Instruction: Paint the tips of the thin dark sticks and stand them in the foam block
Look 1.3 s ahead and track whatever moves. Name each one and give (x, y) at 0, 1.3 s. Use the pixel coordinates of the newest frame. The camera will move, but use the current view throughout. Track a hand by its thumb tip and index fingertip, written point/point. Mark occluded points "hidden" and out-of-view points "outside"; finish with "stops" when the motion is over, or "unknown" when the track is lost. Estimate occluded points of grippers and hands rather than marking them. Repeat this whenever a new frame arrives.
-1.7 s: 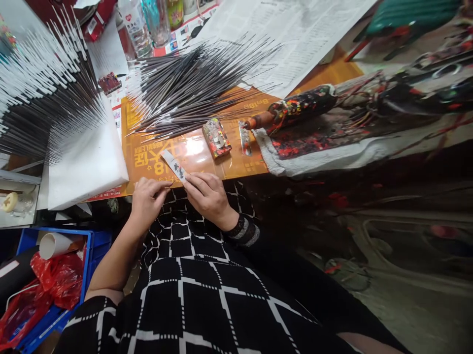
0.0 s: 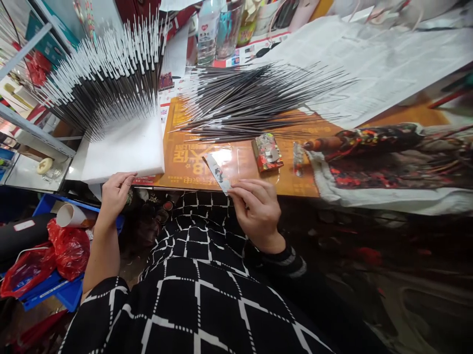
thin dark stick with white tip: (127, 176) (63, 79)
left hand: (134, 176)/(138, 175) (59, 59)/(58, 73)
right hand: (231, 193)/(227, 191) (219, 196)/(218, 189)

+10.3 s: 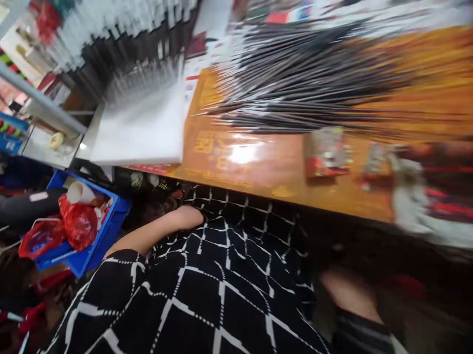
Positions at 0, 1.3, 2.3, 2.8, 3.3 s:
newspaper sheet: hidden (229, 222) (158, 216) (137, 215) hidden
left hand: (195, 221)/(193, 225) (237, 234)/(246, 234) unknown

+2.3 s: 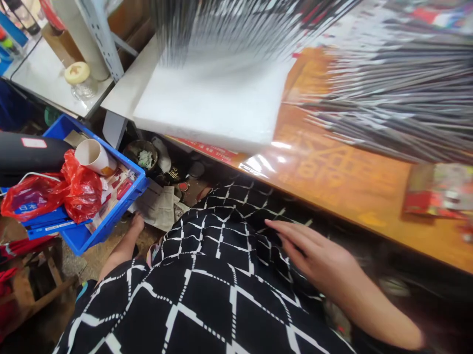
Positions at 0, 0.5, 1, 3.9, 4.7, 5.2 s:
newspaper sheet: (187, 203) (156, 195) hidden hidden hidden hidden
thin dark stick with white tip: hidden hidden hidden hidden (454, 109) (455, 122)

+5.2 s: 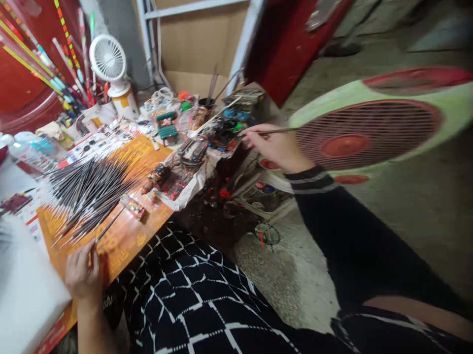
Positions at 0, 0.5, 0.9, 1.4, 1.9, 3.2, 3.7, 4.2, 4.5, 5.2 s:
thin dark stick with white tip: (109, 227) (104, 242) (104, 240) (103, 244) stops
thin dark paintbrush: (268, 132) (273, 177) (203, 235) (170, 245) (167, 245) (158, 252) (157, 251) (157, 249) (152, 249) (153, 252)
left hand: (95, 247)/(94, 243) (88, 262)/(89, 256) (87, 260)/(89, 253) (87, 263)/(90, 254) (85, 264)/(91, 255) (92, 260)/(96, 254) stops
right hand: (248, 132)/(243, 134) (255, 167)/(243, 162) (193, 228)/(182, 222) (163, 241)/(151, 238) (158, 241)/(147, 237) (151, 246)/(140, 240) (150, 245)/(138, 239) (151, 246)/(140, 238) (150, 249)/(138, 243) (149, 248)/(137, 241)

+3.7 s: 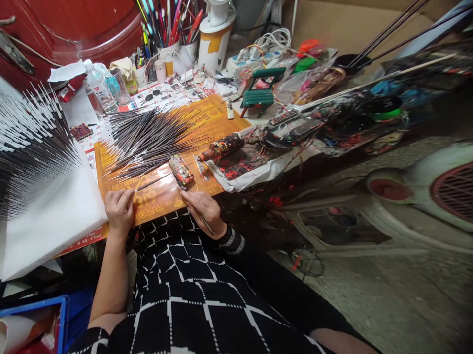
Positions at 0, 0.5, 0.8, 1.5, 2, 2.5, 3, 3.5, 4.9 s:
thin dark stick with white tip: (148, 185) (148, 185) (147, 186) (147, 186) (147, 188) (148, 190) (148, 190) (149, 190) outside
thin dark paintbrush: (197, 210) (197, 209) (192, 207) (192, 210) (170, 219) (158, 222) (159, 223) (159, 222) (165, 238)
left hand: (132, 194)/(135, 191) (132, 195)/(135, 191) (132, 195)/(135, 192) (132, 195)/(135, 191) (133, 197)/(136, 193) (133, 198)/(137, 195) (134, 198)/(137, 195) (134, 197)/(137, 195) outside
right hand: (189, 204)/(182, 193) (190, 204)/(186, 192) (187, 207)/(183, 196) (186, 206)/(180, 194) (172, 223)/(163, 216) (159, 226)/(148, 218) (159, 225)/(147, 217) (159, 226)/(147, 217) (162, 233)/(150, 231)

